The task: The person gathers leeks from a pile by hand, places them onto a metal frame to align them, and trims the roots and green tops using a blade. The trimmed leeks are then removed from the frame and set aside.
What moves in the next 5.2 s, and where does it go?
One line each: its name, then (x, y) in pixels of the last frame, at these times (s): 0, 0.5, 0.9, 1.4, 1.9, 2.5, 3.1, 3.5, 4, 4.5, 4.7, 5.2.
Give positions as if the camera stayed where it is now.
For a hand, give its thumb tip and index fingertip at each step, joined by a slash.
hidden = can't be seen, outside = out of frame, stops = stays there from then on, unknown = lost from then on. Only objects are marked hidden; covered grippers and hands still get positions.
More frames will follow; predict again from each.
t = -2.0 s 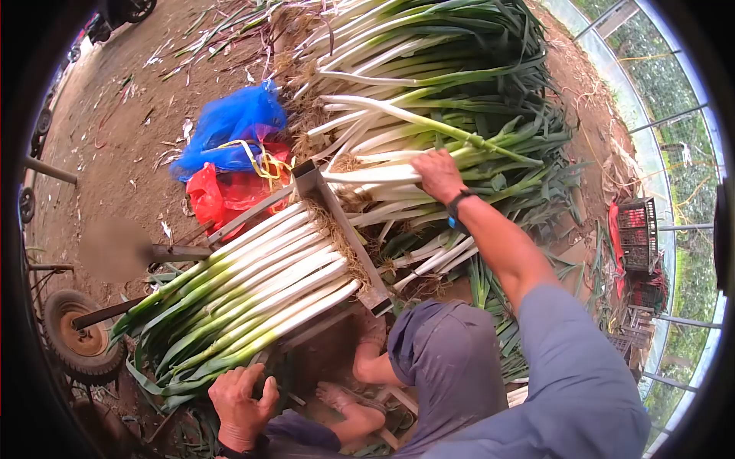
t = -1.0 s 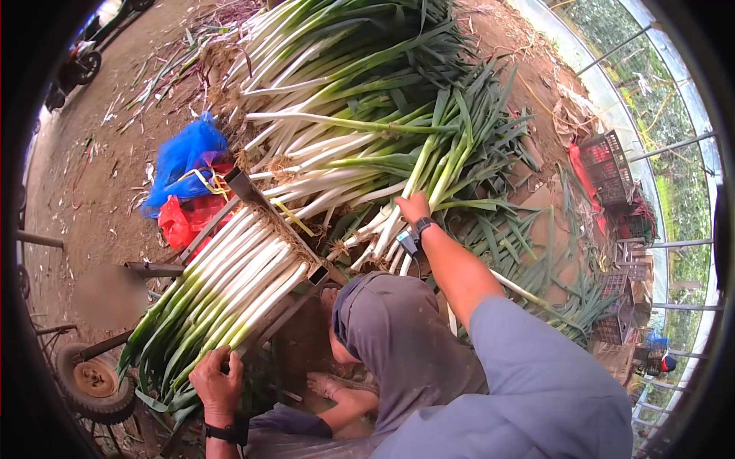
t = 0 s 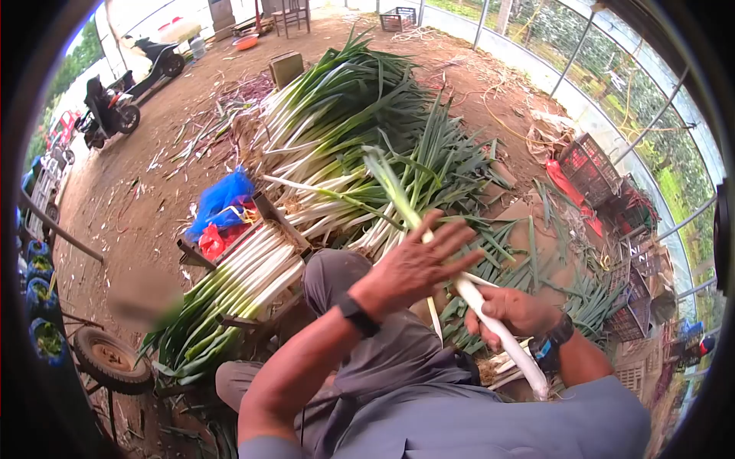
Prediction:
large leek with green leaves: (423, 229) (300, 244) (131, 289) (233, 323) (246, 313) (255, 308) stops
long curved leek with trimmed top: (327, 193) (327, 193) (327, 193) (327, 193) (327, 193) (327, 193) (327, 193) (398, 170) (399, 205) stops
large bunch of leeks: hidden hidden hidden hidden hidden (383, 207) (383, 207) (383, 207) (386, 229) stops
left hand: (440, 280)/(467, 247) (248, 233)/(247, 229) (94, 314)/(91, 304) (225, 349)/(216, 337) (238, 338)/(232, 323) (206, 310)/(212, 310) (236, 306)/(235, 307) stops
right hand: (485, 302)/(462, 298) (435, 280)/(420, 264) (210, 253)/(207, 244) (282, 276)/(282, 272) (292, 278)/(292, 276) (321, 274)/(317, 273) (358, 195)/(346, 201) (435, 128)/(430, 133) (387, 231)/(406, 240) (389, 228)/(400, 231) (395, 229)/(399, 233) (388, 230)/(394, 235)

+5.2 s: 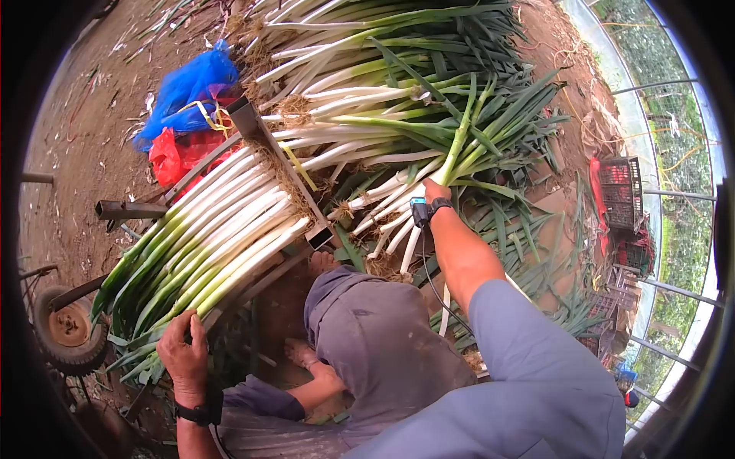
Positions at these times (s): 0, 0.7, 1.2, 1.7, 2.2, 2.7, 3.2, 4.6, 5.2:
large bunch of leeks: (432, 184) (519, 163) (504, 426) outside outside outside outside outside outside
left hand: (193, 319)/(192, 315) (182, 315)/(179, 306) (481, 384)/(479, 328) (441, 340)/(427, 299) (444, 342)/(434, 304) (455, 351)/(442, 318) (476, 368)/(451, 300) (470, 341)/(457, 289) (465, 360)/(456, 327)
right hand: (423, 179)/(426, 185) (494, 114)/(470, 101) (458, 271)/(398, 260) (553, 450)/(575, 402) (474, 380)/(462, 348) (517, 414)/(540, 357) (523, 405)/(541, 359) (614, 410)/(598, 358) (514, 411)/(491, 385)

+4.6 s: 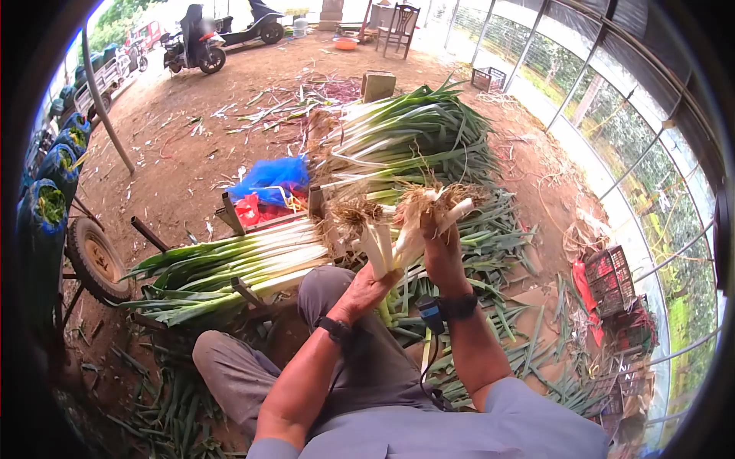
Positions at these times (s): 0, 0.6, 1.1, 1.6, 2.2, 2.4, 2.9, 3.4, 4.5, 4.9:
large bunch of leeks: (393, 258) (383, 257) (386, 272) (413, 258) (471, 228) (444, 200) (231, 69) (189, 222) (252, 281) (246, 283)
left hand: (399, 271)/(396, 255) (393, 271)/(392, 265) (390, 304)/(392, 297) (411, 290)/(406, 262) (457, 262)/(438, 206) (456, 245)/(420, 203) (284, 65)/(244, 33) (169, 239)/(166, 217) (258, 285)/(253, 267) (255, 286)/(251, 273)
right hand: (423, 214)/(411, 206) (396, 242)/(386, 233) (382, 271)/(367, 251) (408, 257)/(395, 235) (461, 217)/(468, 184) (444, 178)/(446, 146) unknown

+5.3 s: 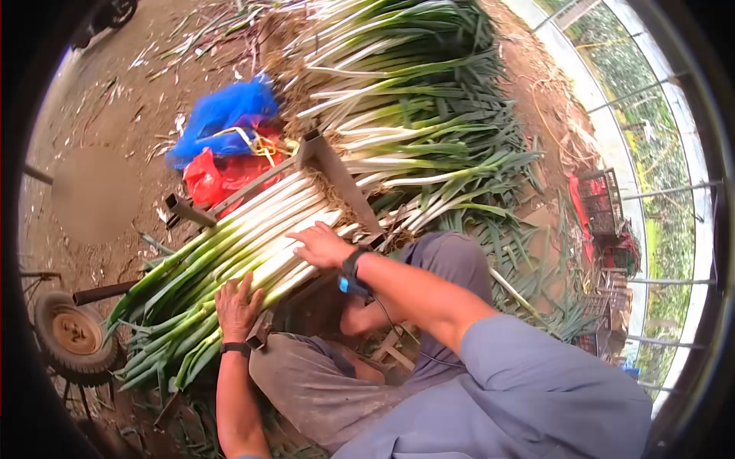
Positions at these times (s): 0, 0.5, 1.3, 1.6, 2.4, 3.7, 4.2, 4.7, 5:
small bunch of leeks: (442, 204) (442, 204) (425, 211) (439, 219) (511, 232) (532, 300) (552, 283) (566, 310) (582, 317)
left hand: (259, 293)/(249, 275) (256, 291)/(245, 273) (254, 294)/(244, 275) (254, 295)/(242, 275) (283, 369)/(275, 342) (525, 291)/(509, 280) (514, 284)/(494, 266) (520, 288)/(513, 267) (551, 292)/(545, 263)
right hand: (297, 246)/(290, 231) (456, 198)/(452, 200) (414, 201)/(421, 212) (430, 212)/(431, 215) (538, 217)/(529, 212) (607, 271)/(583, 230) (628, 265)/(605, 242) (654, 269)/(634, 255) (641, 282)/(625, 256)

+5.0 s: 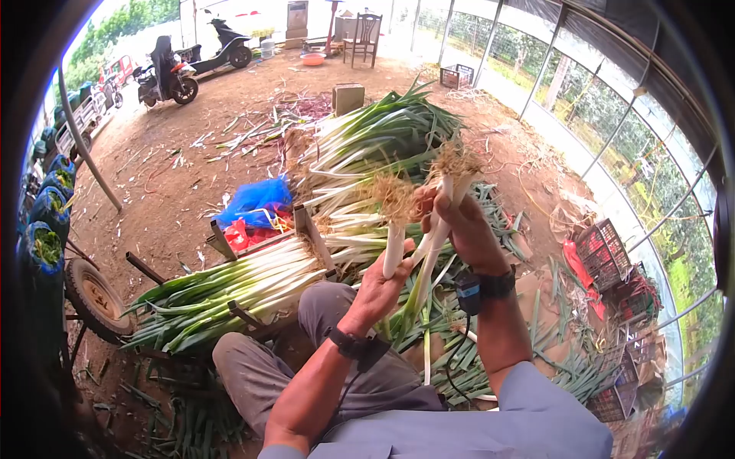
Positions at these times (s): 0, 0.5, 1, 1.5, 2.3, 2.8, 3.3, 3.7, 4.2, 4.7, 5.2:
small bunch of leeks: (413, 258) (419, 255) (436, 200) (117, 159) (248, 303) (253, 297) (245, 298) stops
left hand: (408, 261)/(409, 247) (428, 262)/(430, 255) (454, 261)/(440, 237) (149, 137)/(135, 114) (246, 291)/(239, 281) (249, 293)/(244, 282) (219, 279)/(215, 288) (188, 290)/(186, 295) (154, 314)/(154, 322) (185, 274)/(182, 274) (243, 306)/(230, 287)
right hand: (437, 202)/(422, 196) (415, 222)/(419, 196) (502, 129)/(448, 93) outside (306, 256)/(304, 259) (279, 264)/(281, 259) (283, 271)/(286, 272) (283, 271)/(287, 273) (283, 270)/(286, 272) (283, 272)/(285, 274) (280, 267)/(280, 269)

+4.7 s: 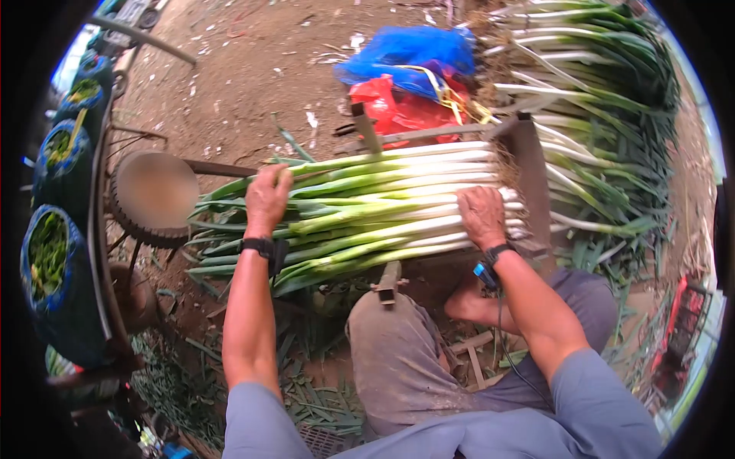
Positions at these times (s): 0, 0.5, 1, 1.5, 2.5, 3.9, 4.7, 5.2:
slender leek with long leaves: (568, 312) (568, 312) (568, 312) (568, 312) (636, 364) (358, 195) (333, 204) (333, 204)
left hand: (288, 178)/(282, 173) (385, 237)/(367, 200) (379, 229)/(356, 195) (366, 225)/(351, 193) (368, 223)/(351, 190) (366, 227)/(346, 207) (297, 202)/(286, 201) (206, 227)/(196, 223)
right hand: (460, 199)/(461, 200) (460, 193)/(455, 189) (639, 291)/(633, 284) (532, 360)/(535, 356) (618, 413)/(613, 396) (435, 195)/(431, 186) stops

